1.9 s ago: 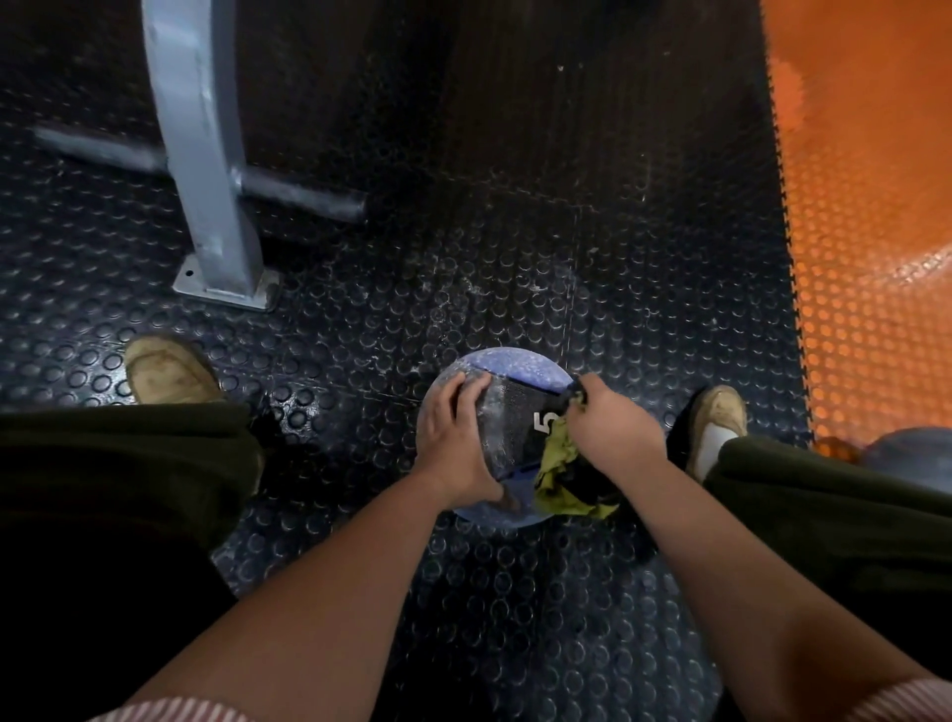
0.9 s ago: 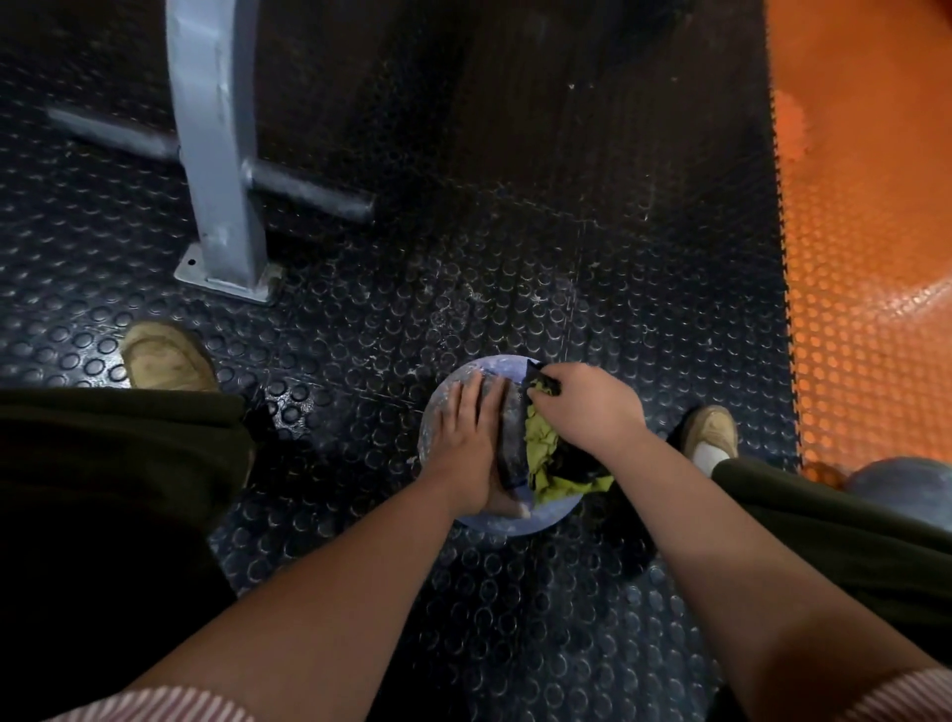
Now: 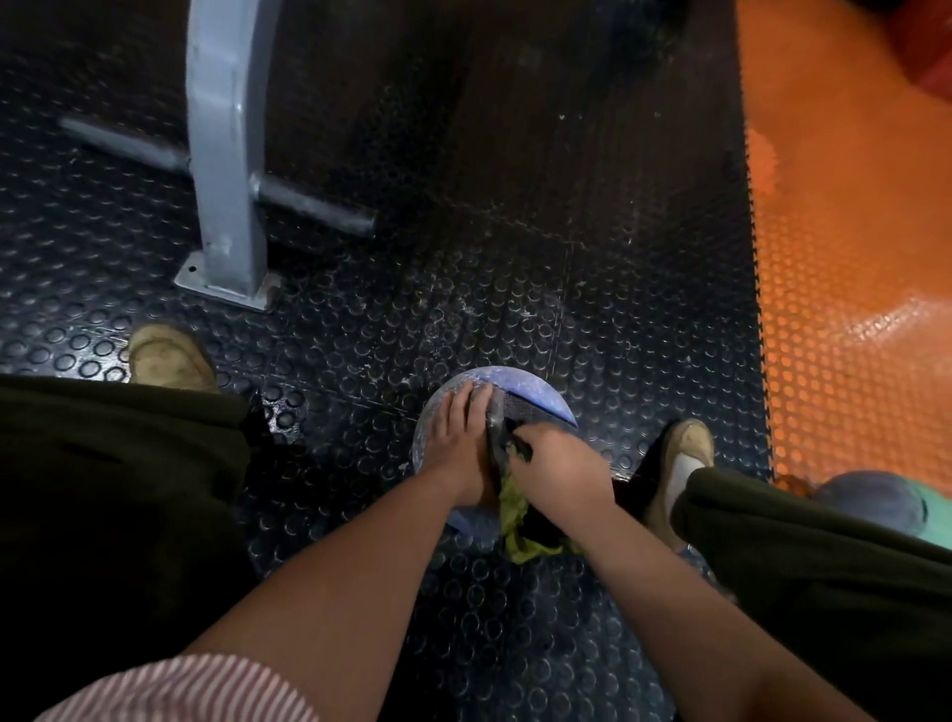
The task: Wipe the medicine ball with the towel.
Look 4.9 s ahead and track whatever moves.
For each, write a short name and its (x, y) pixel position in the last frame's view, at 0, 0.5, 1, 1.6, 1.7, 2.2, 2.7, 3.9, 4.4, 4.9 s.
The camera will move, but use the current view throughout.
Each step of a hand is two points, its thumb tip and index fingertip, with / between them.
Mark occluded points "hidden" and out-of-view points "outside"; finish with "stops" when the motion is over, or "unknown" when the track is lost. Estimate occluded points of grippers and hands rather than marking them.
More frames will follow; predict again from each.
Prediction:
blue and black 5 kg medicine ball: (497, 453) (498, 452) (502, 450) (500, 447) (501, 447) (499, 442) (493, 443) (507, 434) stops
yellow-green and black towel: (528, 512) (520, 497) (531, 482) (527, 497) (532, 501) (533, 494) (510, 488) (537, 459) (547, 461) (535, 468)
left hand: (503, 475)/(481, 378) (493, 482)/(489, 379) (502, 477)/(499, 377) (497, 475)/(495, 377) (498, 477)/(499, 378) (491, 468)/(491, 369) (484, 474)/(475, 367) (505, 450)/(491, 365) (493, 452)/(491, 364) (490, 444)/(480, 362)
right hand: (509, 440)/(508, 437) (513, 425)/(522, 442) (528, 410)/(526, 416) (517, 422)/(521, 428) (520, 424)/(522, 429) (516, 416)/(516, 414) (497, 410)/(498, 410) (527, 386)/(525, 377) (538, 390)/(537, 388) (525, 397)/(520, 389)

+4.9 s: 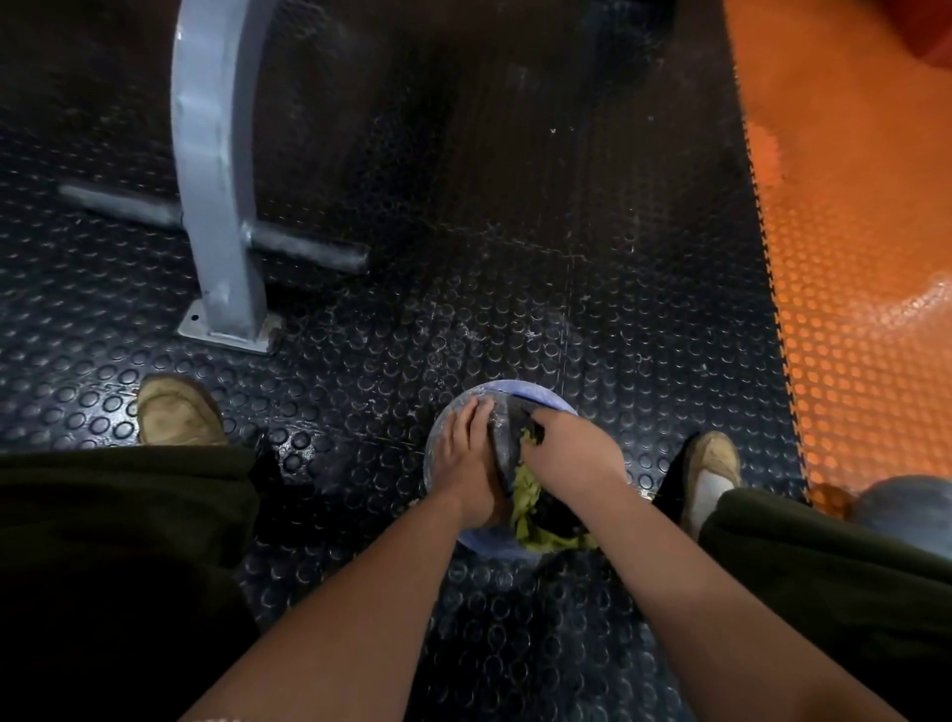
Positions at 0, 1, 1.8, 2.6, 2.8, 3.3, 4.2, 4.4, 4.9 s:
blue and black 5 kg medicine ball: (509, 469) (508, 466) (497, 489) (497, 493) (494, 495) (498, 494) stops
yellow-green and black towel: (544, 506) (548, 522) (548, 501) (522, 523) (520, 535) (547, 530) (530, 489) (523, 487) (537, 501)
left hand: (497, 479)/(482, 394) (520, 486)/(482, 392) (513, 473)/(449, 410) (499, 526)/(446, 409) (493, 529)/(444, 413) (511, 521)/(450, 411) (520, 516)/(471, 403) (511, 515)/(466, 411) (520, 522)/(475, 411)
right hand: (528, 430)/(524, 421) (534, 447)/(537, 440) (524, 434)/(531, 417) (511, 451)/(506, 441) (503, 465)/(499, 446) (551, 458)/(549, 468) (512, 483)/(525, 451) (503, 447)/(517, 428) (512, 461)/(522, 433)

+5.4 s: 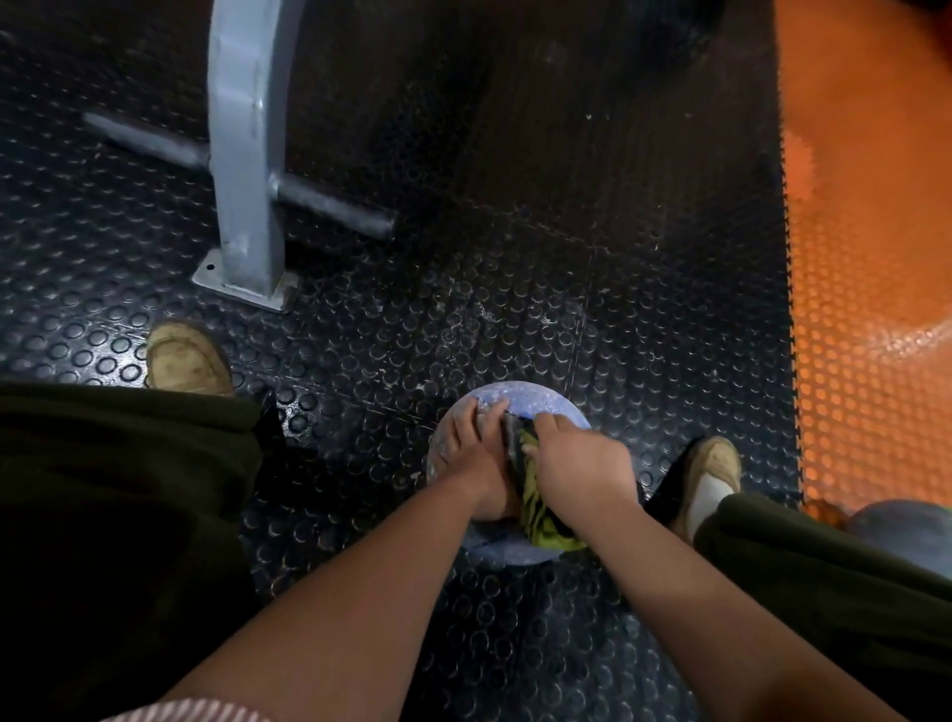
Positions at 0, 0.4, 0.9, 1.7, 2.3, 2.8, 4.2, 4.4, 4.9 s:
yellow-green and black towel: (543, 497) (564, 526) (560, 519) (566, 512) (569, 514) (535, 518) (516, 485) (522, 492) (525, 492)
left hand: (523, 493)/(501, 394) (543, 497)/(516, 394) (543, 496)/(521, 395) (547, 492)/(514, 392) (549, 497)/(515, 396) (494, 506)/(497, 398) (512, 500)/(478, 392) (510, 489)/(476, 389) (509, 495)/(485, 394)
right hand: (534, 439)/(538, 415) (557, 460)/(554, 442) (562, 454)/(556, 447) (578, 467)/(570, 451) (580, 466)/(566, 426) (531, 454)/(533, 447) (517, 408)/(512, 403) (519, 418)/(513, 410) (526, 416)/(519, 409)

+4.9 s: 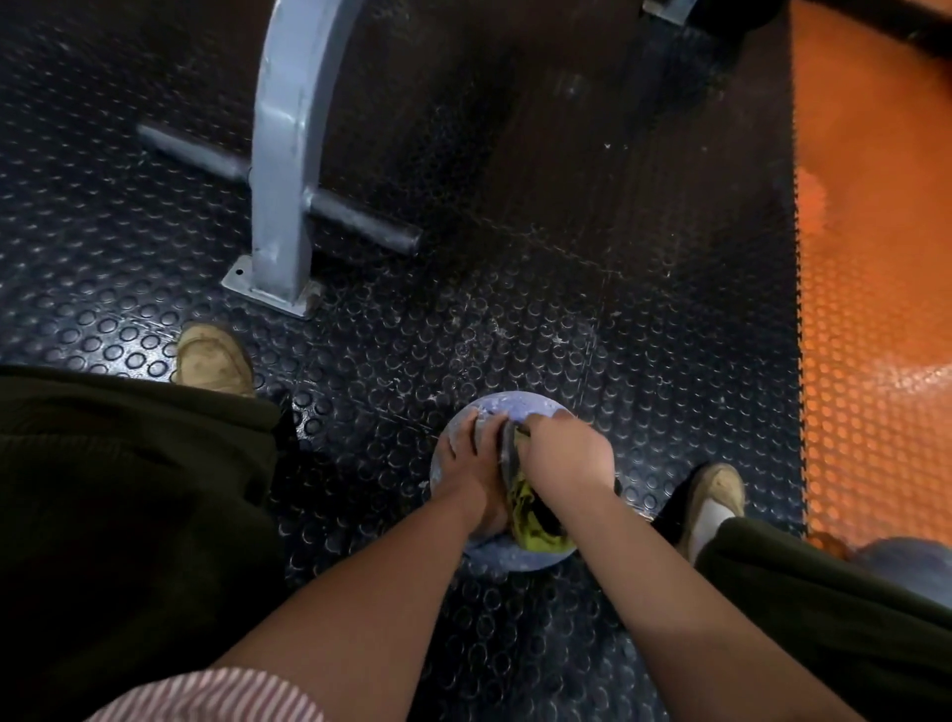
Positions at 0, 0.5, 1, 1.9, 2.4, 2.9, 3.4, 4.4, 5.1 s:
yellow-green and black towel: (533, 505) (533, 498) (538, 507) (588, 515) (571, 514) (522, 556) (575, 516) (574, 498) (563, 485)
left hand: (517, 508)/(497, 408) (522, 512)/(493, 406) (524, 503)/(495, 405) (526, 529)/(485, 403) (524, 525)/(484, 401) (517, 488)/(480, 398) (523, 520)/(484, 400) (535, 515)/(497, 394) (551, 517)/(527, 403)
right hand: (538, 431)/(530, 424) (536, 424)/(529, 426) (546, 433)/(536, 426) (590, 443)/(585, 452) (583, 446)/(573, 441) (529, 473)/(524, 467) (597, 452)/(591, 460) (555, 452)/(545, 427) (551, 435)/(554, 416)

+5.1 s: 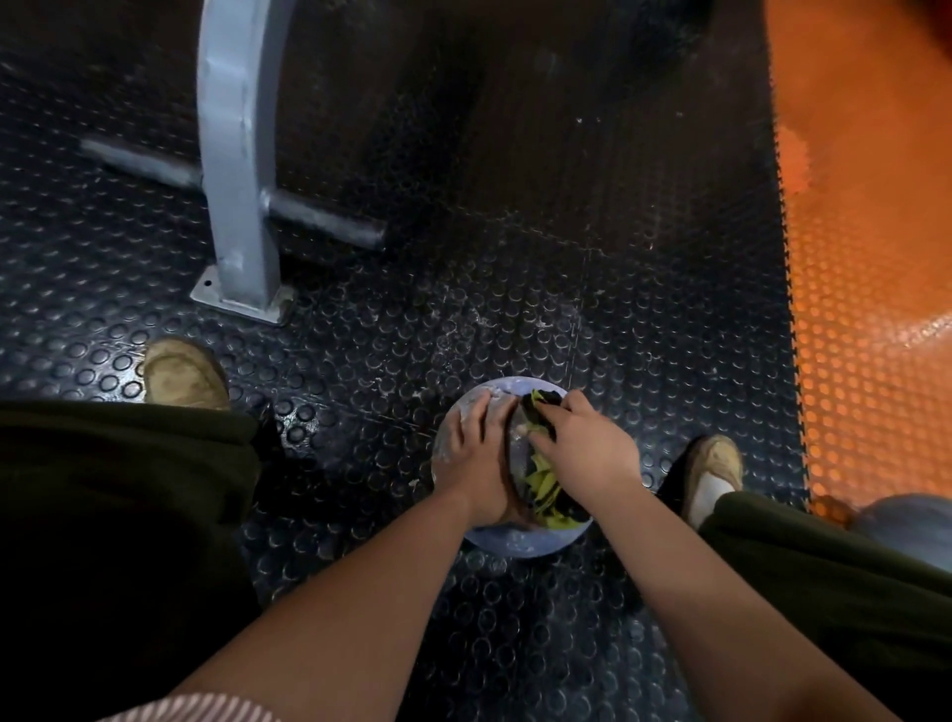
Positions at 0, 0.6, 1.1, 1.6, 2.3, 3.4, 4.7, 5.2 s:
yellow-green and black towel: (547, 473) (558, 505) (561, 511) (561, 507) (571, 514) (567, 517) (566, 477) (578, 514)
left hand: (539, 507)/(506, 393) (533, 497)/(509, 398) (528, 509)/(522, 400) (538, 522)/(515, 408) (525, 514)/(509, 407) (524, 521)/(513, 406) (533, 527)/(503, 396) (538, 511)/(513, 394)
right hand: (531, 423)/(535, 403) (547, 450)/(538, 420) (549, 451)/(545, 436) (546, 441)/(544, 428) (555, 445)/(554, 438) (552, 449)/(545, 438) (560, 411)/(557, 401) (557, 440)/(550, 430)

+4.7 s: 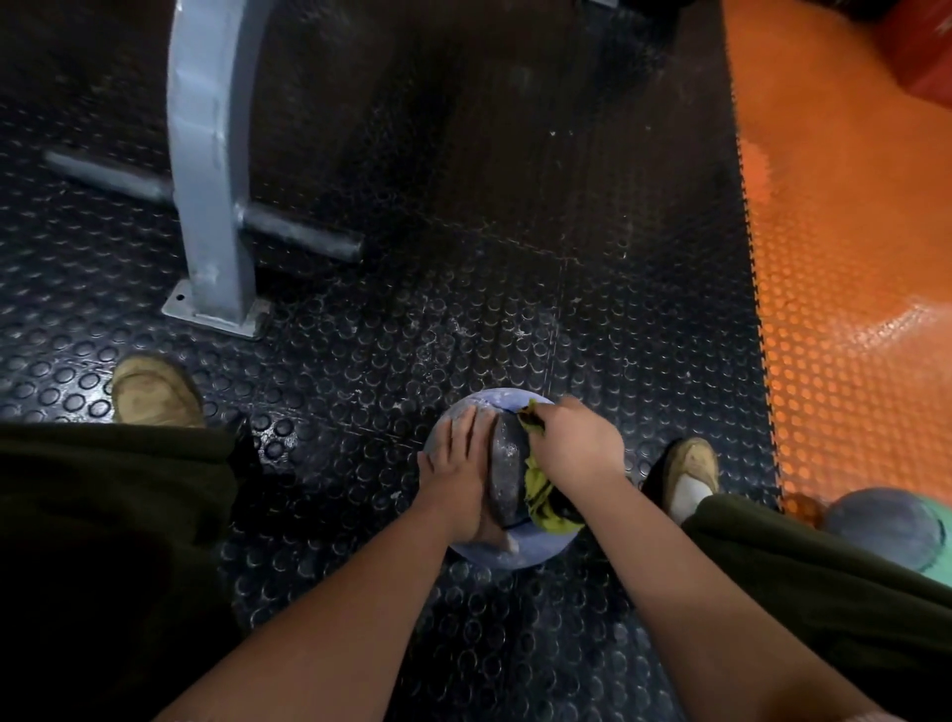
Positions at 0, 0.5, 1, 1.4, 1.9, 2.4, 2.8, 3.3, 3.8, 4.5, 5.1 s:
blue and black 5 kg medicine ball: (507, 478) (508, 479) (510, 471) (506, 470) (508, 472) (507, 480) (510, 474) (510, 468) (509, 456) stops
yellow-green and black towel: (546, 484) (558, 521) (549, 544) (539, 508) (526, 490) (529, 480) (532, 549) (541, 518) (542, 463) (538, 487) (534, 493)
left hand: (516, 536)/(483, 405) (519, 519)/(493, 403) (517, 502)/(496, 392) (524, 505)/(488, 392) (521, 519)/(486, 398) (513, 543)/(489, 408) (512, 502)/(497, 397) (509, 501)/(498, 387) (525, 510)/(489, 383) (516, 486)/(498, 382) (518, 479)/(497, 381)
right hand: (539, 419)/(536, 409) (536, 447)/(530, 437) (525, 474)/(525, 458) (534, 444)/(528, 427) (534, 422)/(527, 409) (531, 411)/(526, 406) (524, 479)/(520, 463) (536, 456)/(527, 439) (532, 398)/(524, 387) (540, 414)/(533, 401) (538, 418)/(535, 400)

